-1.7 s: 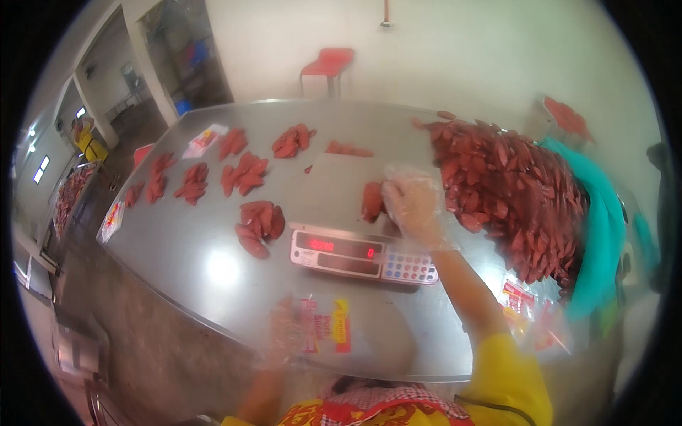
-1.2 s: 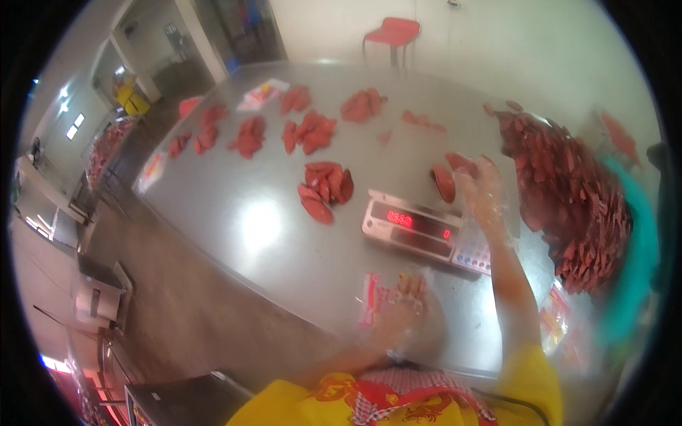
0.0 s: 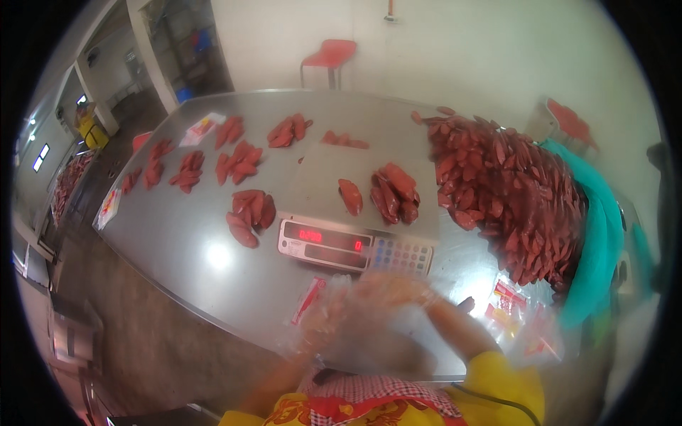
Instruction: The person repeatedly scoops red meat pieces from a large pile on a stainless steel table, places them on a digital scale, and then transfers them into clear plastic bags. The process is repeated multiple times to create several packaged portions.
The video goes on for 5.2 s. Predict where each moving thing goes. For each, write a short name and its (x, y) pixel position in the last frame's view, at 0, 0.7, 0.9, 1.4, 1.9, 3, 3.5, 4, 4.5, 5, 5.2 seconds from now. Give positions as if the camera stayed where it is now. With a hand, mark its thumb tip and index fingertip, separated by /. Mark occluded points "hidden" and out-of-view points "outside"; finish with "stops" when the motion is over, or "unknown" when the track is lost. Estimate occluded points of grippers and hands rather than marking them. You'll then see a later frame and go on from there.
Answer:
clear plastic bag with red and yellow label: (325, 304) (326, 309) (327, 308) (324, 312) (328, 312) (325, 310) (330, 316) (332, 318) (328, 306) (324, 312) (324, 314)
red meat slice: (351, 196) (351, 196) (351, 196) (351, 196) (360, 241) hidden hidden hidden hidden hidden hidden
red meat slice: hidden hidden hidden hidden hidden hidden (404, 197) (373, 316) hidden hidden hidden
red meat slice: hidden hidden hidden hidden hidden hidden hidden hidden hidden (395, 179) (420, 192)
left hand: (344, 310)/(340, 285) (346, 317)/(342, 299) (351, 321)/(350, 297) (355, 327)/(343, 297) (369, 334)/(355, 302) (348, 315)/(345, 290) (343, 321)/(342, 304) (336, 308)/(341, 303) (351, 319)/(338, 292) (356, 328)/(336, 294) (362, 330)/(338, 292)
right hand: (360, 297)/(354, 290) (379, 328)/(359, 311) (367, 343)/(351, 326) (363, 298)/(355, 291) (353, 226)/(355, 218) (365, 284)/(369, 276) (417, 205)/(413, 200) (380, 315)/(379, 314) (342, 321)/(339, 312) (402, 187)/(402, 176) (429, 196)/(429, 195)

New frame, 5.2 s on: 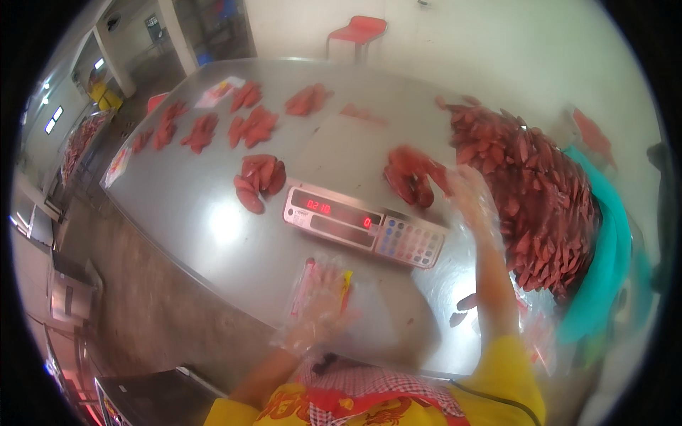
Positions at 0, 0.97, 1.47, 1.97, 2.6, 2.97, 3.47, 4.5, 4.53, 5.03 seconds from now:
red meat slice: hidden hidden hidden hidden (429, 163) (388, 310) hidden hidden hidden hidden
red meat slice: hidden hidden hidden hidden hidden hidden hidden (408, 141) (406, 146) (427, 257)
red meat slice: hidden hidden hidden hidden hidden hidden hidden (391, 154) (387, 161) (330, 202)
left hand: (360, 312)/(340, 270) (362, 306)/(358, 283) (354, 306)/(351, 283) (358, 306)/(354, 281) (361, 313)/(353, 285) (365, 307)/(357, 282) (361, 310)/(356, 285) (350, 272)/(338, 241) (347, 259)/(335, 228) (313, 182)/(324, 182)
right hand: (447, 181)/(447, 181) (351, 309)/(347, 310) (418, 163)/(423, 162) (420, 149)/(426, 147) (435, 172)/(433, 176) (393, 318)/(392, 302) (352, 311)/(349, 300) (406, 161)/(399, 144) (404, 168)/(395, 149) (426, 280)/(420, 267)

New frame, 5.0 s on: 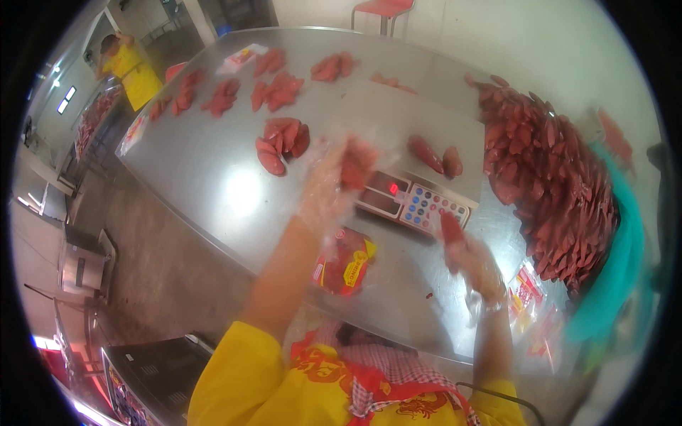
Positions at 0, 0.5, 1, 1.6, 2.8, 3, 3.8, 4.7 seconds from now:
red meat slice: (452, 230) hidden hidden (416, 277) hidden hidden hidden hidden
red meat slice: (357, 165) (312, 248) hidden hidden hidden hidden hidden hidden
red meat slice: (425, 153) (425, 153) (425, 153) (425, 153) (402, 214) (408, 274) hidden hidden
left hand: (340, 144)/(352, 144) (321, 233)/(324, 228) (319, 228)/(337, 225) (389, 285)/(366, 237) (401, 283)/(380, 239) (381, 272)/(371, 245) (377, 271)/(375, 242) (394, 283)/(386, 259)
right hand: (449, 254)/(444, 241) (379, 272)/(370, 271) (401, 255)/(397, 261) (427, 285)/(426, 270) (412, 200)/(418, 195) (425, 275)/(425, 258) (438, 166)/(444, 153) (381, 275)/(378, 264)

